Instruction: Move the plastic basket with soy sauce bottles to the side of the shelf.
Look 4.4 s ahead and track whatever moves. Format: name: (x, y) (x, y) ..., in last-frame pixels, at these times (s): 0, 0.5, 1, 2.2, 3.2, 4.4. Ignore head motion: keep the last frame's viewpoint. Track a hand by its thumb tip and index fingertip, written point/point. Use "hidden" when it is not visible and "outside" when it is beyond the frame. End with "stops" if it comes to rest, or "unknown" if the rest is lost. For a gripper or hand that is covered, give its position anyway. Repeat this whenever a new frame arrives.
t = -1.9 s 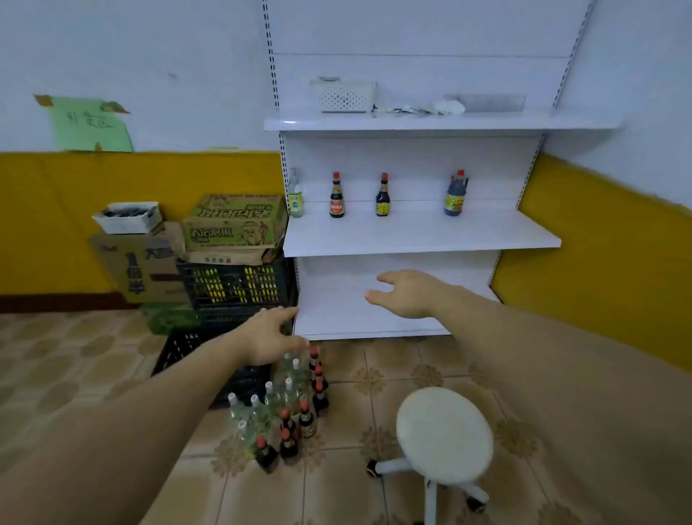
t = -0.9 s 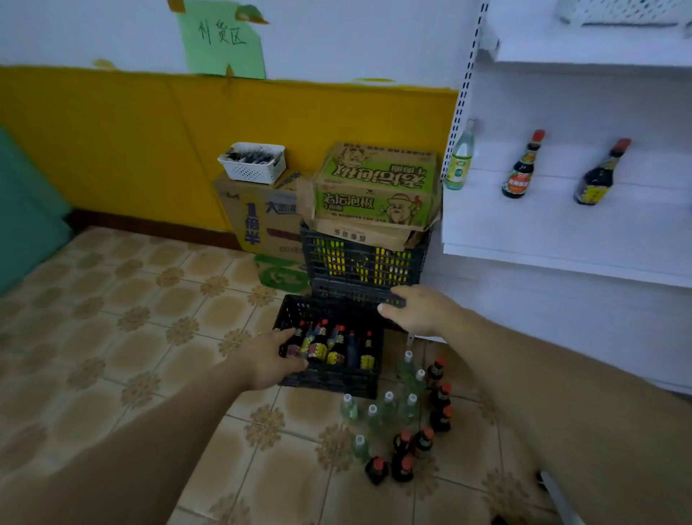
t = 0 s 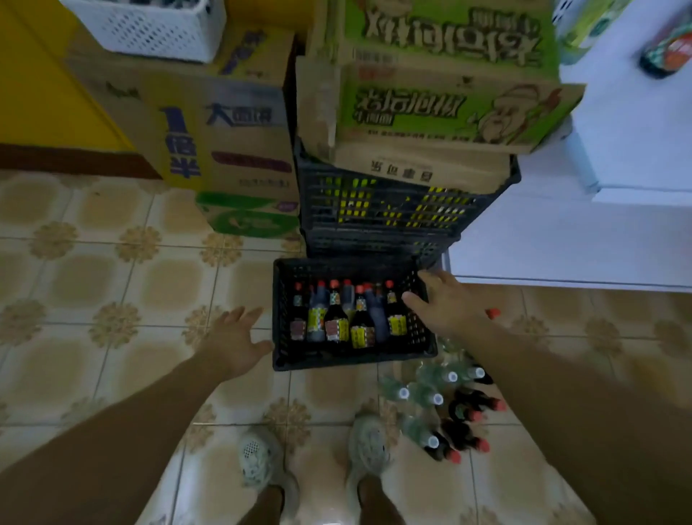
black plastic basket: (353, 312) (347, 309) (346, 308) (313, 304) outside outside
left hand: (274, 338)/(258, 301) (291, 337)/(278, 315) (289, 335)/(279, 309) (218, 322)/(208, 292) outside outside
right hand: (403, 291)/(419, 266) (402, 291)/(415, 275) (399, 290)/(416, 270) (385, 273)/(407, 251) unknown

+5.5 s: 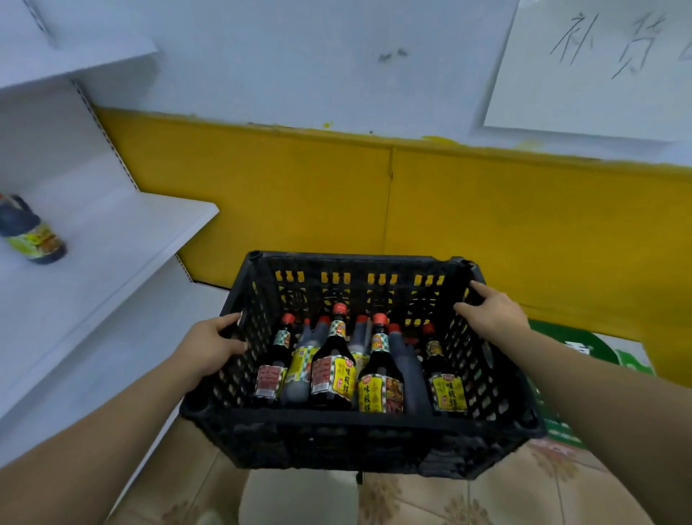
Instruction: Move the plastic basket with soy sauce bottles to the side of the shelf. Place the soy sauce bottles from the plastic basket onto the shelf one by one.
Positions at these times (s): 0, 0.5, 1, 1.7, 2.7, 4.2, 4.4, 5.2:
black plastic basket: (360, 365) (139, 120) (311, 240) (319, 310) (253, 337) stops
yellow-label soy sauce bottle: (333, 365) (333, 365) (333, 365) (333, 365) (321, 350) (188, 280) (159, 283) outside
left hand: (246, 343)/(241, 311) (241, 271)/(242, 252) (267, 295)/(265, 281) (282, 334)/(282, 323) (322, 354)/(318, 348) (196, 295)/(180, 267) (169, 297)/(146, 271) outside
right hand: (454, 303)/(472, 283) (398, 267)/(419, 256) (381, 288)/(395, 279) (370, 335)/(383, 328) (322, 333)/(324, 340) (182, 256)/(184, 232) (149, 259)/(145, 237) outside

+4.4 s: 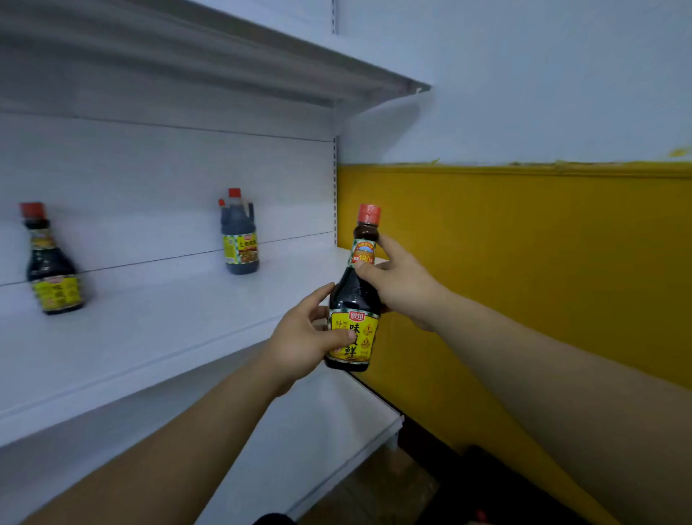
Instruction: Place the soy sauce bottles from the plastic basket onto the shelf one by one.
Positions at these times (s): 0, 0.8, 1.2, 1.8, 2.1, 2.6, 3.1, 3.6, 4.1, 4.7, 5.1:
yellow-label soy sauce bottle: (355, 298) (129, 284) (107, 281) (94, 261) (92, 257) stops
yellow-label soy sauce bottle: outside outside outside outside outside outside outside outside outside outside (501, 385)
left hand: (353, 335)/(337, 283) (59, 364)/(42, 344) (52, 375)/(35, 354) (46, 370)/(36, 349) (42, 369)/(35, 344) (48, 370)/(36, 351) (292, 343)/(283, 316) (486, 450)/(471, 428) outside outside (482, 425)/(471, 378)
right hand: (353, 261)/(360, 232) (119, 253)/(126, 218) (96, 267)/(110, 238) (78, 258)/(96, 242) (76, 254)/(94, 241) (93, 261)/(124, 244) (339, 289)/(353, 276) (519, 417)/(534, 412) outside outside (497, 347)/(507, 338)

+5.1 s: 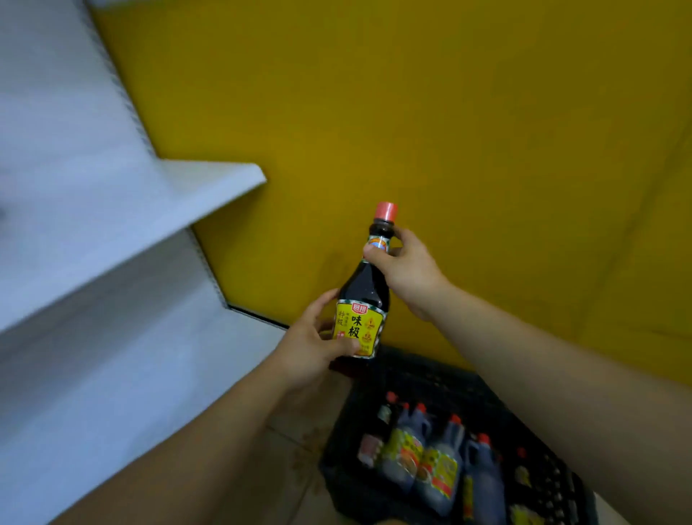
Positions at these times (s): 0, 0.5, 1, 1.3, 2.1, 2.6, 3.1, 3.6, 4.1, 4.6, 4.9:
yellow-label soy sauce bottle: (363, 298) hidden hidden outside outside outside outside outside stops

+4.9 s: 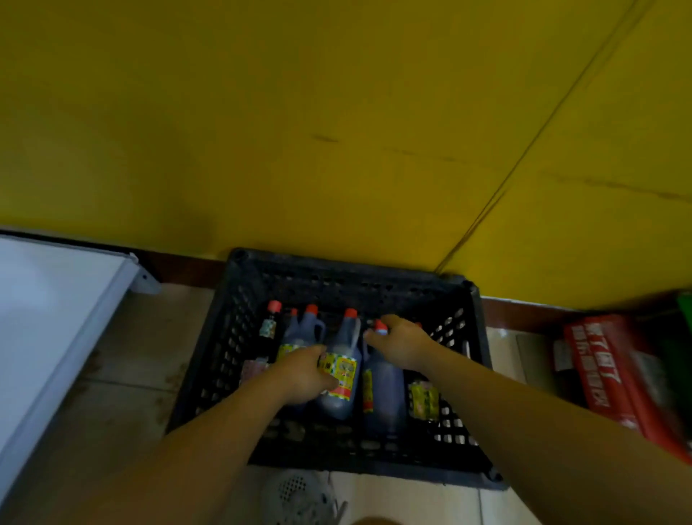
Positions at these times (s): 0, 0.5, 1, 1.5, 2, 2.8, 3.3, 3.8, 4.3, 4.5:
left hand: (331, 385)/(326, 370) (323, 386)/(316, 370) (319, 397)/(308, 334) unknown
right hand: (366, 333)/(376, 333) (339, 325)/(358, 318) (332, 307)/(326, 291) unknown

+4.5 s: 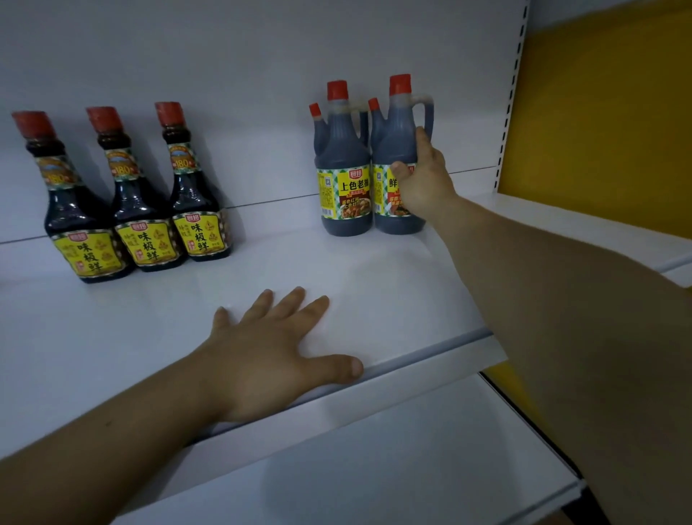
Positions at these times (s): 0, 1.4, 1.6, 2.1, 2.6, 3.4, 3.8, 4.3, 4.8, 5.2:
left hand: (356, 365)/(331, 288) (364, 206)/(331, 190) (363, 207)/(320, 183) (441, 286)/(393, 212) unknown
right hand: (395, 160)/(416, 127) (389, 137)/(413, 104) (385, 135)/(410, 104) (513, 183)/(543, 157) unknown

